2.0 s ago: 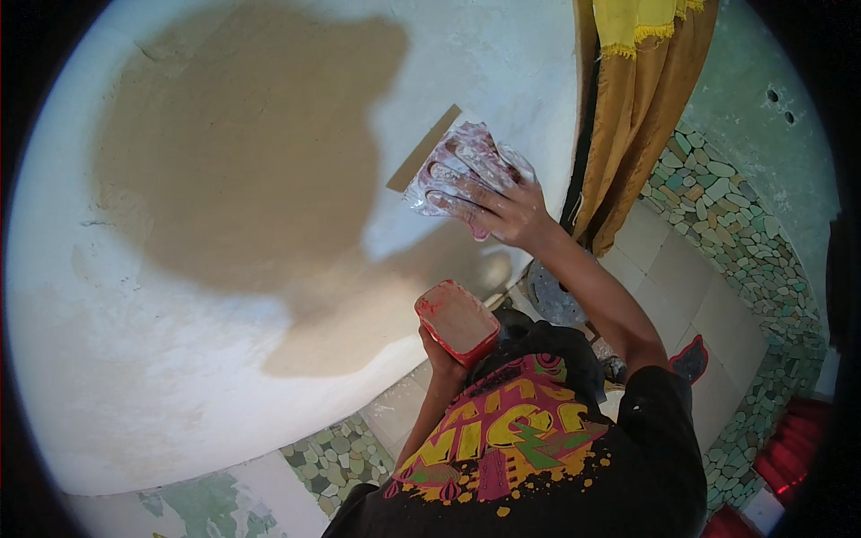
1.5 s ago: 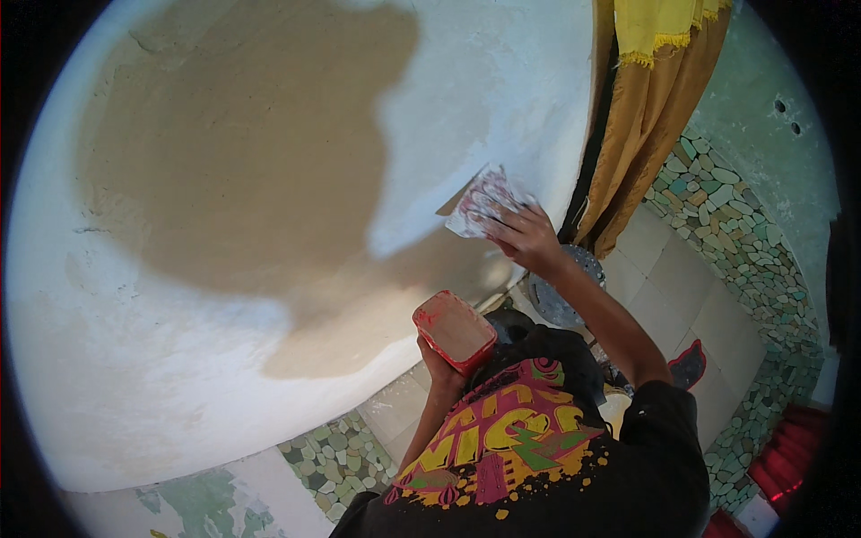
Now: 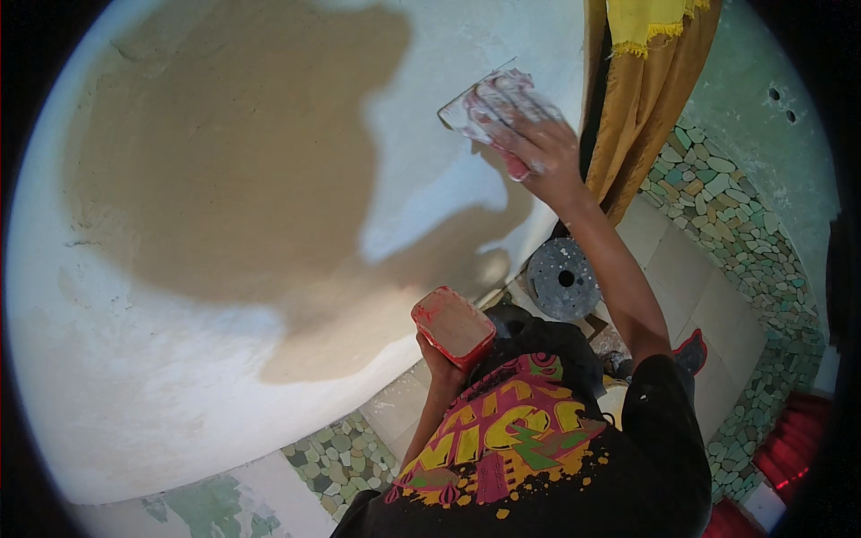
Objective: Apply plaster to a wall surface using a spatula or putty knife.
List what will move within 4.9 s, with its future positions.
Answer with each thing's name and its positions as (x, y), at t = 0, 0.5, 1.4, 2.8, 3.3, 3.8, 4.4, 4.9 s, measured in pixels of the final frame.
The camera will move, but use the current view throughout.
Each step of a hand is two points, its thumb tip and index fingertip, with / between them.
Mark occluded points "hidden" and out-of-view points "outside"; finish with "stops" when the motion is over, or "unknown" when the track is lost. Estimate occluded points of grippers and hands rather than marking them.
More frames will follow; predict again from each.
red plastic putty scraper: (495, 112) (510, 164) (522, 150) (498, 85) (479, 97) (494, 85) (508, 58) (499, 64)
right hand: (502, 150)/(486, 127) (518, 196)/(506, 168) (528, 149)/(530, 144) (505, 144)/(493, 93) (497, 145)/(472, 97) (499, 131)/(480, 91) (523, 108)/(495, 84) (511, 120)/(484, 92)

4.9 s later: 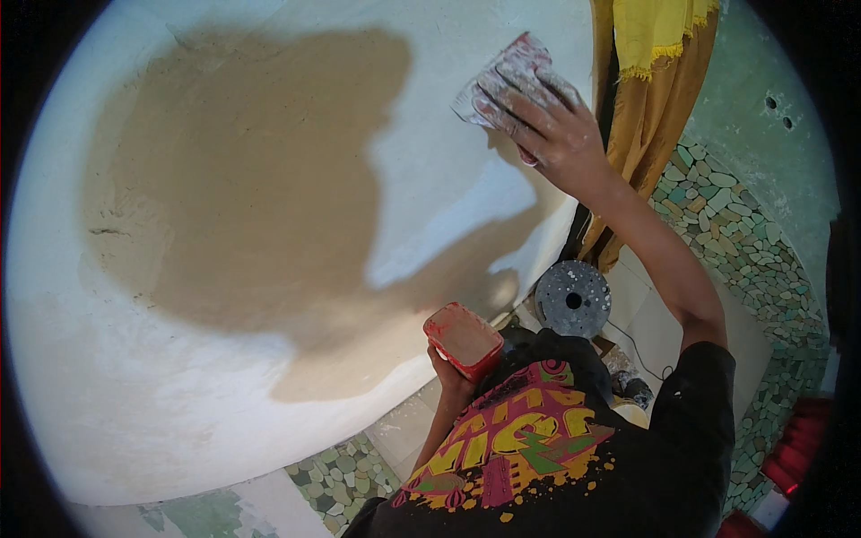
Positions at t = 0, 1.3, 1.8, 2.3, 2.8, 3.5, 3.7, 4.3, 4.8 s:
red plastic putty scraper: (510, 90) (554, 131) (482, 139) (477, 142) (504, 94) (444, 154) (459, 150) (526, 202) (521, 266)
red plaster tub: (464, 339) (460, 344) (462, 349) (461, 345) (463, 342) (463, 338) (463, 340) (459, 330) (477, 303)
left hand: (438, 335)/(461, 317) (433, 340)/(459, 321) (435, 345)/(460, 326) (432, 342)/(458, 322) (434, 338)/(461, 319) (434, 334)/(461, 315) (434, 336)/(460, 318) (428, 322)/(457, 303) (432, 292)/(469, 269)
right hand: (521, 143)/(497, 116) (552, 143)/(558, 125) (498, 178)/(474, 153) (480, 184)/(461, 158) (511, 128)/(499, 88) (448, 186)/(434, 160) (471, 189)/(448, 164) (536, 222)/(527, 200) (532, 268)/(532, 247)

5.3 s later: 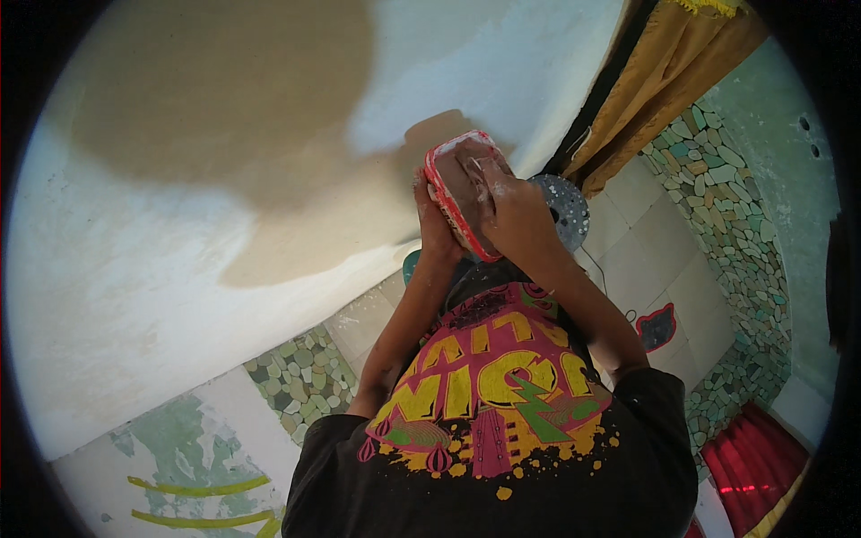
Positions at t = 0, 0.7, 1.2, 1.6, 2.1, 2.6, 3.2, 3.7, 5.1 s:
red plastic putty scraper: (476, 175) (516, 155) outside outside hidden hidden hidden hidden hidden
red plaster tub: (467, 195) (465, 183) (472, 152) (471, 170) (465, 176) (461, 179) (461, 189) (460, 191) (454, 193)
left hand: (416, 169)/(456, 149) (421, 159)/(471, 135) (428, 139)/(473, 118) (423, 152)/(469, 130) (425, 157)/(468, 139) (422, 160)/(462, 144) (422, 169)/(464, 152) (423, 171)/(462, 155) (424, 172)/(458, 160)
right hand: (484, 199)/(480, 159) (534, 176)/(525, 138) (583, 13)/outside outside unknown

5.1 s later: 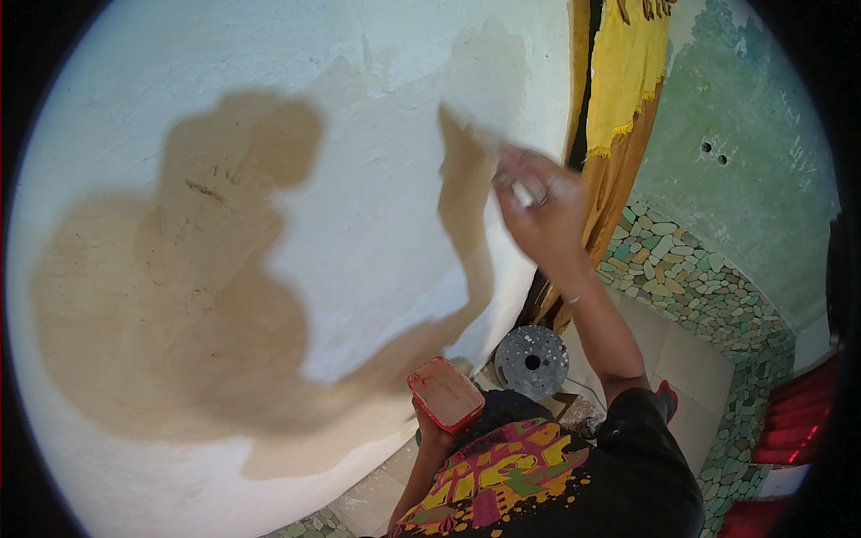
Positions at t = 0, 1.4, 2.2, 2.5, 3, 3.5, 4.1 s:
red plastic putty scraper: (500, 152) (427, 167) (430, 153) (430, 129) (425, 165) (447, 152) (485, 175)
right hand: (500, 168)/(493, 134) (432, 225)/(405, 164) (437, 200)/(412, 151) (439, 161)/(412, 123) (427, 213)/(407, 159) (454, 197)/(431, 146) (503, 189)/(484, 166)

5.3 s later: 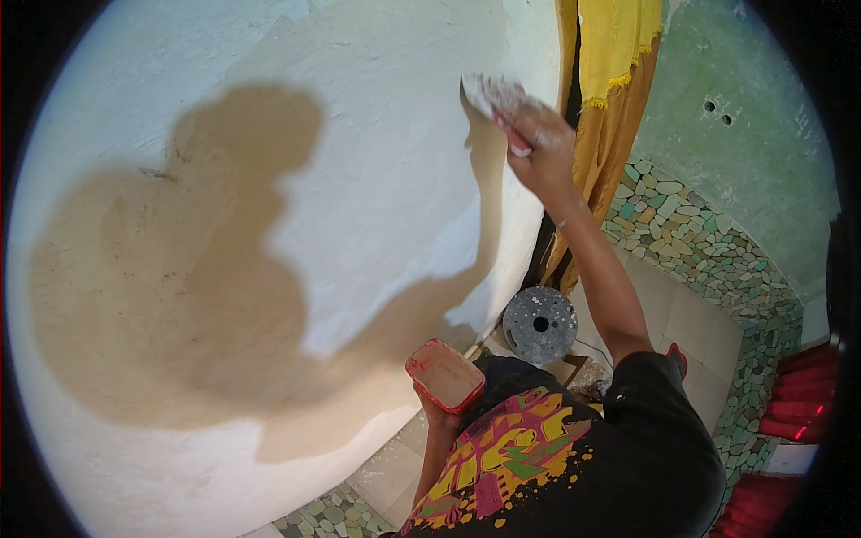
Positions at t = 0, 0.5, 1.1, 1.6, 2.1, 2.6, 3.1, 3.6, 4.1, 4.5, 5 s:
red plastic putty scraper: (498, 102) (504, 60) (538, 51) (492, 103) (419, 240) (428, 131) (484, 99) (449, 113) (429, 222) (375, 216) (365, 144)
red plaster tub: (445, 375) (450, 370) (460, 363) (469, 357) (474, 363) (475, 363) (476, 361) (471, 364) (478, 362) (476, 372) (464, 365)
right hand: (511, 124)/(493, 97) (509, 89)/(504, 54) (532, 90)/(521, 61) (500, 135)/(476, 102) (446, 259)/(411, 232) (442, 175)/(419, 129) (486, 134)/(471, 95) (448, 169)/(440, 99) (443, 264)/(423, 223) (383, 278)/(351, 229) (387, 210)/(343, 168)

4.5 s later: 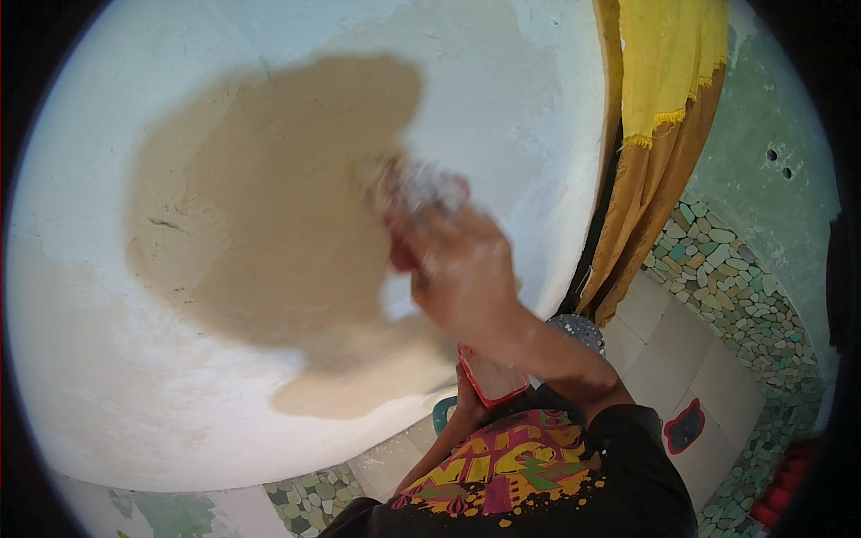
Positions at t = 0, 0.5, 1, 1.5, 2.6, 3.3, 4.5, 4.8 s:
red plastic putty scraper: (414, 198) (415, 134) (434, 111) (411, 84) (466, 106) (499, 130) (544, 149) (546, 69)
red plaster tub: (492, 377) (482, 367) (477, 367) (472, 371) (469, 370) (468, 371) stops
left hand: (466, 351)/(500, 342) (453, 354)/(487, 341) (449, 347)/(482, 338) (447, 349)/(482, 343) (440, 347)/(479, 344) (440, 346)/(478, 342) (437, 348)/(475, 344) (435, 352)/(472, 348)
right hand: (413, 256)/(391, 205) (429, 197)/(392, 151) (435, 164)/(408, 118) (434, 149)/(385, 88) (451, 162)/(426, 119) (506, 131)/(499, 116) (564, 140)/(558, 137) (555, 109)/(560, 77)

